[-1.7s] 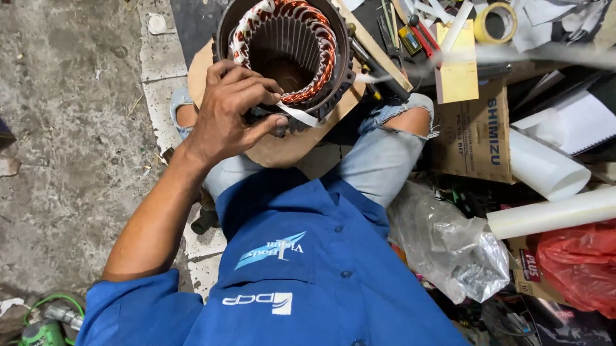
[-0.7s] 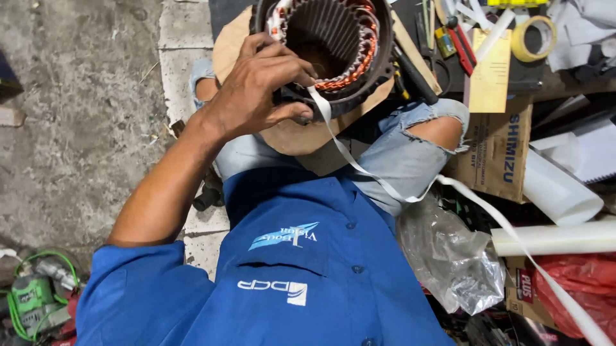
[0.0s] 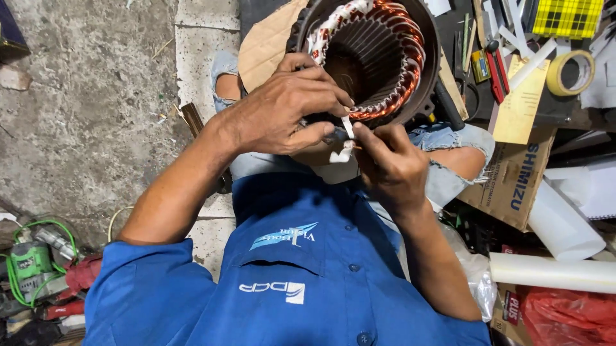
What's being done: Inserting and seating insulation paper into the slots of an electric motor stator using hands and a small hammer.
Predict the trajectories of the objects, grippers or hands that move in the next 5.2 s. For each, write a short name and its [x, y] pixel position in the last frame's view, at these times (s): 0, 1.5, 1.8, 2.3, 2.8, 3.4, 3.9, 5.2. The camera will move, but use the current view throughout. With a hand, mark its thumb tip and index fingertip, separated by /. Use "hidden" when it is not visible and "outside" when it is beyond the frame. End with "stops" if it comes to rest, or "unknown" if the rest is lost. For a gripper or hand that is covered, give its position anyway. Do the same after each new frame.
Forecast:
electric motor stator with copper windings: [366, 58] [367, 55] [363, 53] [368, 56] [364, 55] [361, 58] [371, 43] [366, 67]
long white binding tape: [345, 144] [353, 143] [344, 121] [358, 171] [378, 183] [389, 175] [358, 115] [353, 116]
copper wire lacing needle: [354, 148] [351, 132] [326, 132] [363, 155] [411, 127] [398, 100] [380, 113] [364, 116]
left hand: [328, 130]/[339, 120] [346, 112]/[343, 106] [336, 92]/[338, 99] [351, 103]/[345, 104] [320, 128]/[336, 103] [334, 108]/[329, 102] [342, 128]/[348, 98] [340, 121]/[341, 114]
right hand: [359, 140]/[358, 124] [359, 139]/[347, 136] [329, 152]/[320, 151] [402, 189]/[408, 189] [470, 102]/[457, 108] [437, 73]/[424, 83] [405, 124]/[400, 117] [364, 139]/[385, 135]

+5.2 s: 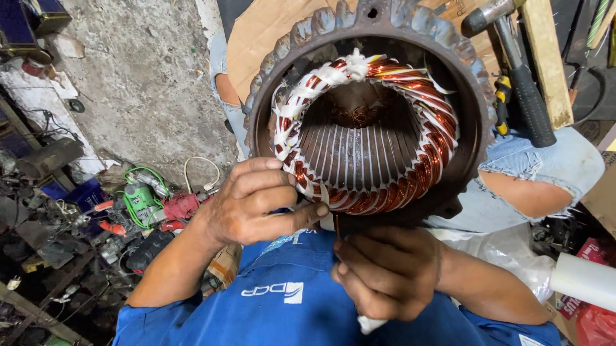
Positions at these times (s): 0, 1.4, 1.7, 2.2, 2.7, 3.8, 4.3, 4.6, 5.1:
electric motor stator with copper windings: [366, 125] [336, 164] [334, 178] [339, 154] [329, 165] [328, 161] [335, 169] stops
long white binding tape: [327, 219] [352, 292] [346, 295] [358, 279] [349, 271] [344, 262] [384, 187] [339, 196] [374, 140]
copper wire lacing needle: [337, 229] [321, 238] [322, 251] [339, 251] [332, 234] hidden hidden hidden hidden
left hand: [317, 211]/[315, 211] [307, 228]/[307, 222] [306, 234]/[306, 230] [314, 212]/[319, 213] [314, 223]/[312, 218] [308, 220]/[303, 227] [314, 217]/[308, 218] [310, 220]/[305, 221] [315, 216]/[302, 226]
right hand: [328, 267]/[350, 276] [323, 253]/[312, 238] [328, 249]/[305, 238] [338, 197]/[345, 207] [340, 186]/[356, 209] [340, 188]/[366, 207] [564, 112]/[512, 136] [406, 189]/[379, 180] [368, 185]/[369, 188]

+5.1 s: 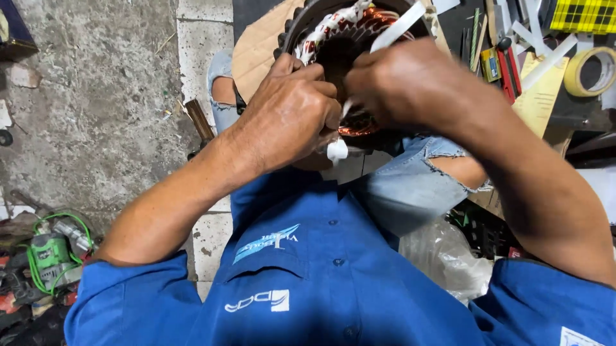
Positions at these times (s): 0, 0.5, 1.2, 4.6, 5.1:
electric motor stator with copper windings: [354, 67] [354, 71] [352, 73] [351, 93] [351, 93]
long white binding tape: [385, 40] [391, 41] [372, 76] hidden [369, 72]
left hand: [333, 124]/[324, 129] [334, 126]/[330, 126] [328, 130]/[325, 130] [362, 27]/[385, 34] [377, 48]/[378, 51]
right hand: [373, 95]/[374, 97] [367, 106]/[371, 108] [437, 3]/[421, 15] unknown

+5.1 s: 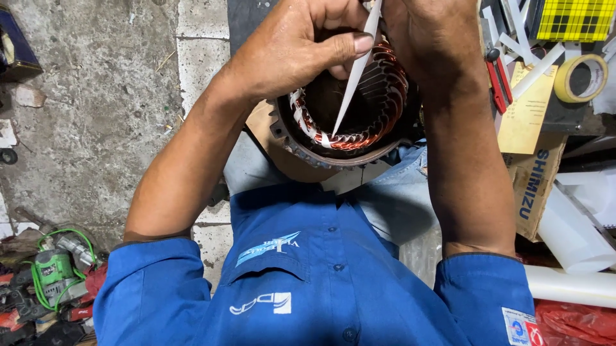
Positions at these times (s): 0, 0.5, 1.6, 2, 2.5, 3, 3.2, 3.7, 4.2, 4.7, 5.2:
electric motor stator with copper windings: [346, 94] [346, 94] [346, 94] [346, 94] [346, 94] [346, 94] [346, 94] [346, 94] [346, 94] [353, 94] [365, 85]
long white binding tape: [358, 69] [346, 68] [343, 83] [342, 80] [340, 77] [341, 77] [341, 77] [340, 79] [347, 83] [353, 66] [375, 32]
small soft-faced hammer with black grip: [437, 88] [437, 88] [437, 146] [378, 138] [382, 143] [357, 152] [354, 157] [340, 158] [342, 155] [480, 86] [461, 81]
left hand: [364, 47]/[365, 50] [369, 28]/[365, 27] [364, 28]/[365, 33] [360, 23]/[361, 29] [358, 20]/[362, 24] [358, 17]/[363, 22] [359, 18]/[359, 26] [357, 23]/[357, 23] [364, 30]/[358, 36] [371, 33]/[369, 32] [383, 38]/[383, 35]

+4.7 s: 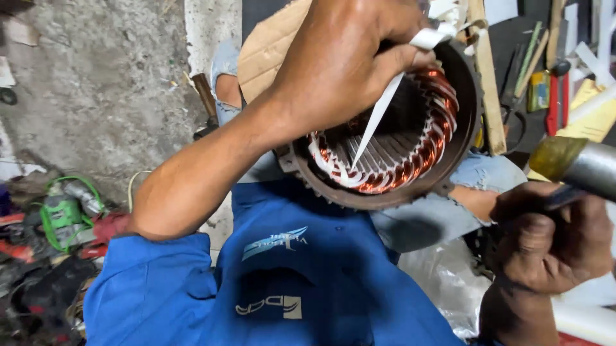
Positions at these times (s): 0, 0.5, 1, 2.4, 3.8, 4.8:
electric motor stator with copper windings: [383, 117] [412, 100] [418, 100] [376, 115] [428, 109] [416, 117]
long white binding tape: [390, 91] [431, 49] [429, 49] [382, 73] [441, 50] [436, 63]
small soft-faced hammer with black grip: [563, 192] [495, 186] [473, 198] [388, 185] [460, 70] [455, 62]
left hand: [426, 51]/[422, 48] [441, 59]/[442, 56] [439, 56]/[442, 53] [405, 45]/[409, 38] [449, 65]/[451, 59] [433, 75]/[443, 67]
right hand: [537, 209]/[544, 185] [490, 184]/[495, 155] [467, 195]/[479, 167] [393, 227]/[396, 174] [479, 85]/[498, 56] [492, 81]/[479, 62]

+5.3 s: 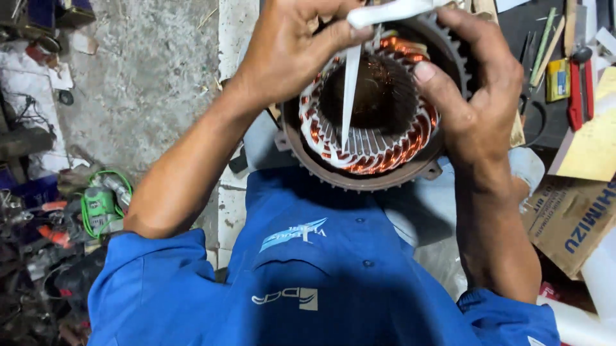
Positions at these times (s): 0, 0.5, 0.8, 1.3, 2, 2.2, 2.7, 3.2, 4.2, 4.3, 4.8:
electric motor stator with copper windings: [371, 98] [364, 96] [378, 79] [387, 66] [387, 64] [385, 66] [381, 64] [382, 70] [381, 77] [375, 78] [343, 85]
long white binding tape: [358, 24] [346, 68] [350, 75] [359, 85] [361, 87] [359, 88] [361, 85] [355, 83] [367, 3] [363, 2] [337, 41]
left hand: [367, 35]/[372, 29] [349, 75]/[355, 69] [349, 78]/[353, 71] [352, 81]/[350, 84] [349, 84]/[355, 82] [346, 83]/[354, 84] [356, 88]/[351, 86] [354, 85]/[349, 82] [366, 7]/outside [366, 5]/outside [340, 0]/outside
right hand: [423, 78]/[438, 15] [393, 95]/[419, 45] [394, 93]/[421, 48] [399, 103]/[423, 62] [402, 104]/[427, 65] [401, 104]/[427, 66] [398, 104]/[425, 65] [398, 102]/[420, 61] [445, 44]/outside [445, 40]/outside [322, 159]/[324, 149]

